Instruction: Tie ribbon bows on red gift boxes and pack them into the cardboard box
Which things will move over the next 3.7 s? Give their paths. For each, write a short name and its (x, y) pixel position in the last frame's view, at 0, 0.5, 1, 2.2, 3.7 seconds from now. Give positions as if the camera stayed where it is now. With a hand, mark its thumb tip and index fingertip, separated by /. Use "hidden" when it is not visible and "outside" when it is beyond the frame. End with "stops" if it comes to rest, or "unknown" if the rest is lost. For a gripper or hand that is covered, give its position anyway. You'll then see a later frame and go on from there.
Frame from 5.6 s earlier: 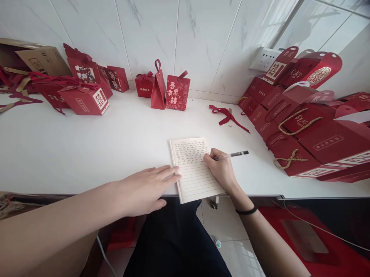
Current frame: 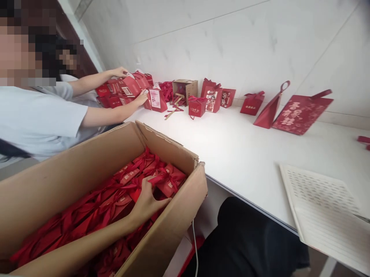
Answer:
black and clear pen: hidden outside outside outside (363, 175)

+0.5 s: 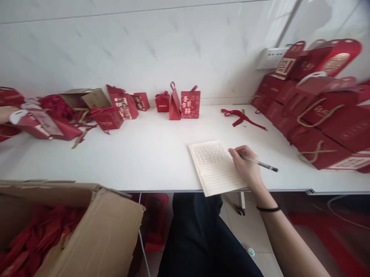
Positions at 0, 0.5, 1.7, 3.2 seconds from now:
black and clear pen: (257, 162) (248, 155) (250, 154) (224, 135)
right hand: (229, 150)/(233, 154) (225, 150)/(229, 154) (230, 154)/(240, 159) (210, 131)/(212, 138)

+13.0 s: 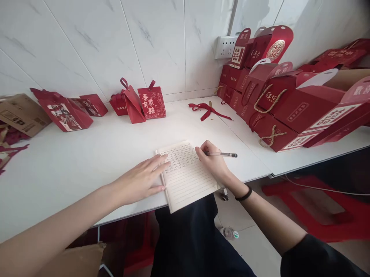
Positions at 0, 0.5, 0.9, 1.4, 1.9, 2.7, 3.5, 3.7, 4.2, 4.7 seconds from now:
black and clear pen: (220, 154) (229, 155) (233, 160) (226, 148) (227, 147) (197, 144) (194, 136) (195, 137) (192, 134) (194, 134)
red gift box with couple illustration: (64, 112) (64, 112) (64, 112) (64, 112) (64, 112) (64, 112) (64, 112) (62, 115) (68, 117) (122, 147)
left hand: (163, 185)/(168, 165) (170, 191)/(171, 169) (170, 191)/(172, 170) (170, 190)/(171, 170) (170, 191)/(172, 171) (134, 172)/(133, 153) (98, 125)/(78, 123) (97, 122)/(78, 119) (92, 125)/(77, 125) (102, 167)/(112, 168)
right hand: (197, 146)/(203, 153) (196, 148)/(202, 157) (201, 146)/(205, 152) (200, 155)/(210, 159) (202, 155)/(211, 159) (177, 137)/(183, 138) (181, 130)/(182, 131) (181, 132)/(182, 132) (182, 128)/(182, 130) (188, 128)/(187, 127)

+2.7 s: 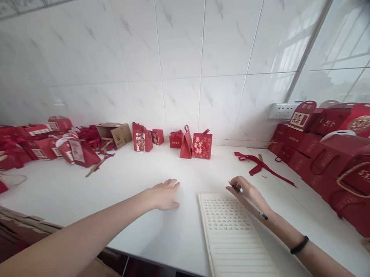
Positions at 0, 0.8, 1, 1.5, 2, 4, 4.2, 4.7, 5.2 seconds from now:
black and clear pen: (250, 202) (242, 188) (243, 190) (241, 185) (242, 185) (238, 191) stops
red gift box with couple illustration: (142, 139) (142, 139) (142, 139) (146, 141) (179, 179) (180, 201) (175, 200) (176, 208) (176, 209)
left hand: (178, 206)/(180, 185) (158, 150)/(147, 145) (158, 148)/(148, 143) (156, 150)/(147, 147) (164, 193)/(165, 194) (185, 182)/(177, 179) (184, 181)/(173, 177) (175, 175)/(176, 173) (176, 176)/(172, 167)
right hand: (228, 186)/(233, 189) (229, 177)/(228, 178) (228, 179)/(228, 179) (230, 176)/(229, 177) (238, 178)/(235, 176) unknown

